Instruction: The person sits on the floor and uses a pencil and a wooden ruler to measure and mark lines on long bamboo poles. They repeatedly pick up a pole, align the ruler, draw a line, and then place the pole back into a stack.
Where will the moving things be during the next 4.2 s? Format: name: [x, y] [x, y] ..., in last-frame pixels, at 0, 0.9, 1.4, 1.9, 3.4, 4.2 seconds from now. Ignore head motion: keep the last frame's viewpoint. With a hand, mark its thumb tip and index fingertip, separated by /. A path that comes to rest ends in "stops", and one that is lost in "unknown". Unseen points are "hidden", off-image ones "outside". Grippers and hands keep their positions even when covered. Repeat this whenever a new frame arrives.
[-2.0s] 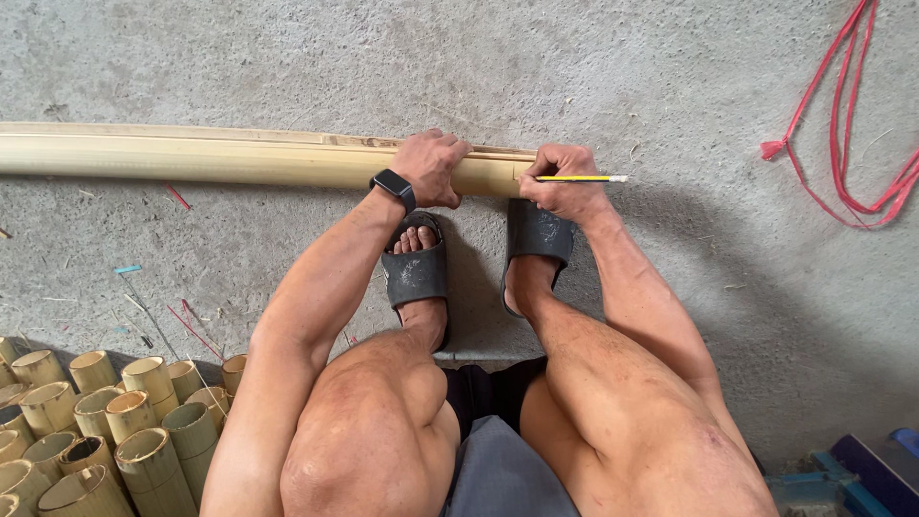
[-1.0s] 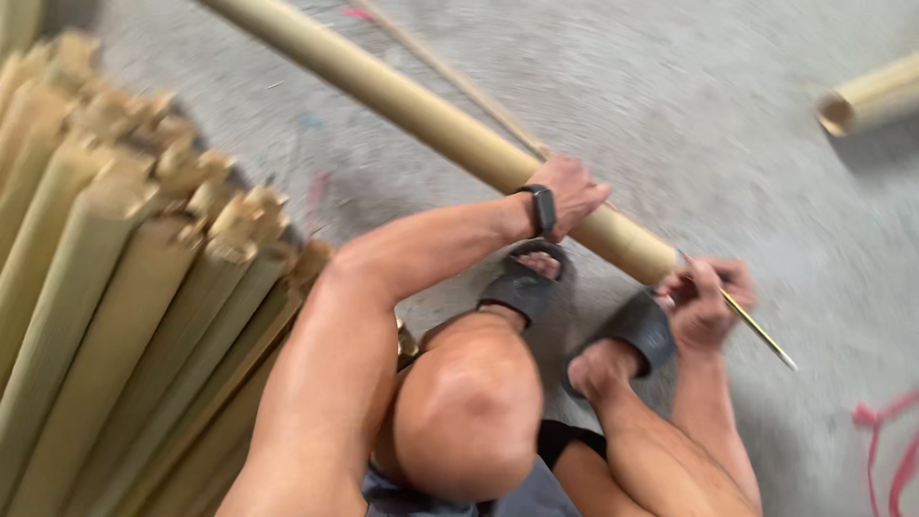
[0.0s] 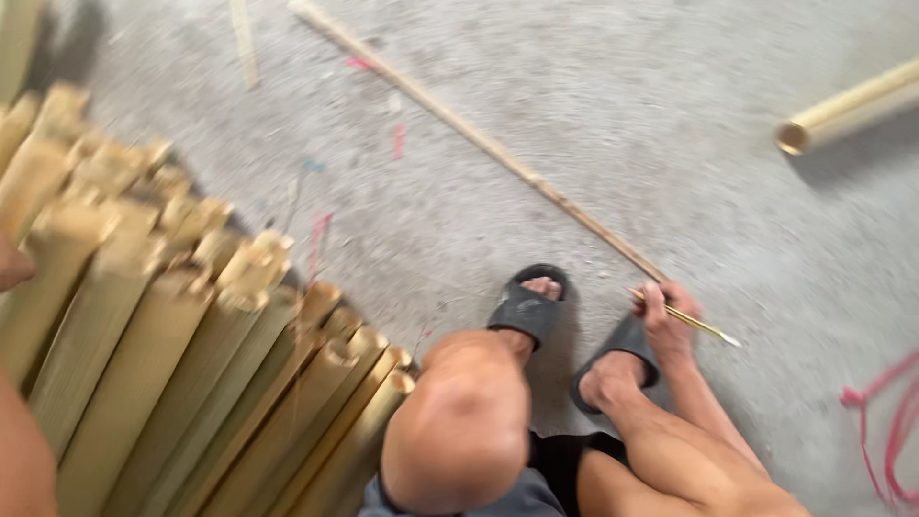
yellow and black pencil: [689, 319] [688, 372] [709, 314] [671, 248] [798, 343] [684, 289]
long thin wooden ruler: [485, 144] [485, 144] [485, 144] [520, 150] [640, 268] [631, 269]
long bamboo pole: [856, 109] outside [770, 167] [662, 292] [669, 291] [678, 288]
left hand: [116, 251]/[80, 199] [819, 162]/[839, 103] [608, 228]/[594, 196] [451, 229]/[476, 200] [413, 132]/[370, 117] [432, 130]/[392, 115]
right hand: [651, 287]/[643, 297] [702, 347]/[695, 340] [704, 306]/[696, 295] [686, 265]/[689, 255] [774, 358]/[787, 346] [678, 300]/[685, 292]

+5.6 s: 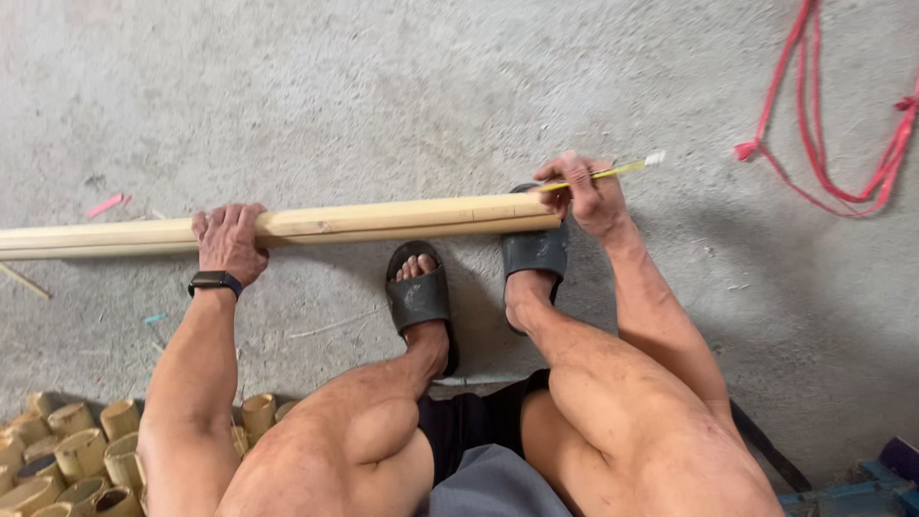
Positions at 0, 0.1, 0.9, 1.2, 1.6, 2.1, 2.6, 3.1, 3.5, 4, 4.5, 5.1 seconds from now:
yellow and black pencil: [596, 175] [574, 181] [566, 179] [557, 176] [558, 173] [567, 179] [569, 177] [566, 176] [564, 172] [569, 170] [567, 164] [571, 176]
long thin wooden ruler: [273, 223] [271, 223] [276, 216] [273, 216] [269, 214] [288, 172] stops
long bamboo pole: [273, 237] [272, 239] [275, 233] [272, 233] [268, 231] [273, 214] [277, 222] [280, 218] [283, 215] stops
left hand: [260, 248]/[263, 211] [262, 252]/[263, 211] [254, 246]/[257, 204] [256, 247]/[255, 202] [254, 241]/[254, 196] [390, 188]/[372, 145] [444, 234]/[451, 199] [448, 232]/[454, 195] stops
right hand: [566, 161]/[543, 181] [526, 188]/[525, 191] [517, 195]/[528, 196] [512, 194]/[523, 194] [513, 197]/[524, 197] [514, 190]/[525, 191] [521, 195]/[530, 194] [520, 197]/[533, 197] [519, 189]/[531, 189] [522, 184]/[531, 186] [521, 189]/[535, 188] [524, 197]/[533, 194]

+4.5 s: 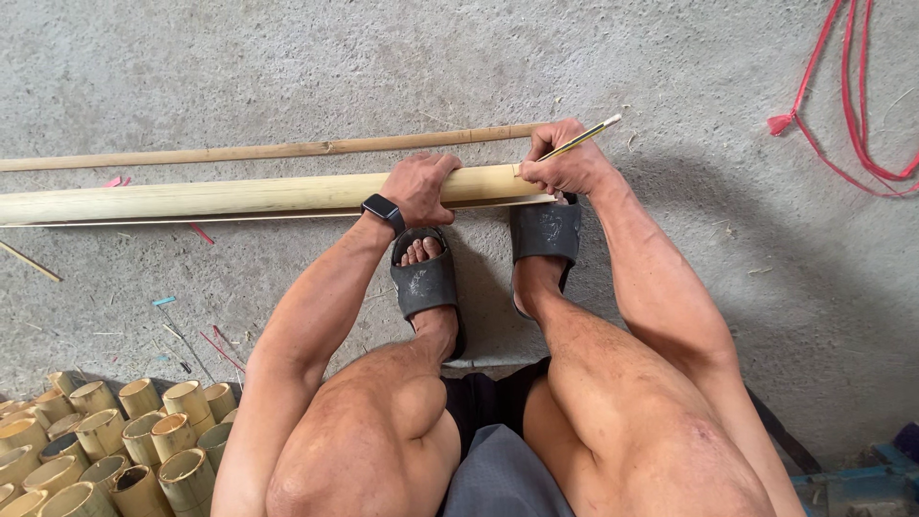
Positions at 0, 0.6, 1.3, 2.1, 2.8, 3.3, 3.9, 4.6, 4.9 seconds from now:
yellow and black pencil: [574, 142] [579, 155] [581, 173] [575, 161] [564, 177] [601, 172] [583, 167] [514, 173] [487, 134]
long thin wooden ruler: [270, 151] [270, 151] [270, 151] [270, 151] [270, 151] [270, 151] [270, 151] [270, 151] [278, 176]
long bamboo pole: [273, 198] [277, 195] [278, 187] [280, 191] [282, 189] [226, 193] outside outside outside
left hand: [449, 212]/[454, 167] [447, 208]/[456, 168] [454, 207]/[459, 161] [450, 201]/[460, 158] [454, 204]/[462, 159] [438, 186]/[440, 158] [90, 403]/[75, 409] outside outside
right hand: [525, 170]/[539, 168] [527, 178]/[537, 176] [524, 172]/[537, 179] [522, 171]/[538, 174] [522, 192]/[534, 191] [537, 161]/[543, 165] [519, 168]/[528, 172] [508, 174]/[497, 167] [515, 154]/[508, 117]

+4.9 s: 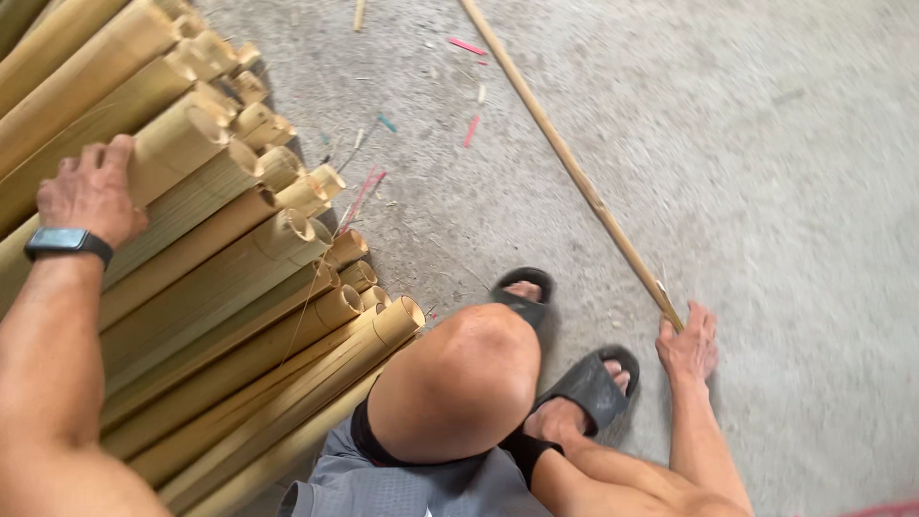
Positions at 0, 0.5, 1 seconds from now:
yellow and black pencil: [666, 294] [635, 296] [675, 349]
long thin wooden ruler: [567, 158] [524, 145] [431, 283]
long bamboo pole: [101, 194] [21, 326] [21, 326]
left hand: [136, 212]/[119, 149] [299, 238]/[266, 175] [602, 333]/[588, 314]
right hand: [665, 321]/[689, 304] [645, 305]/[643, 292] [671, 366]/[650, 340]

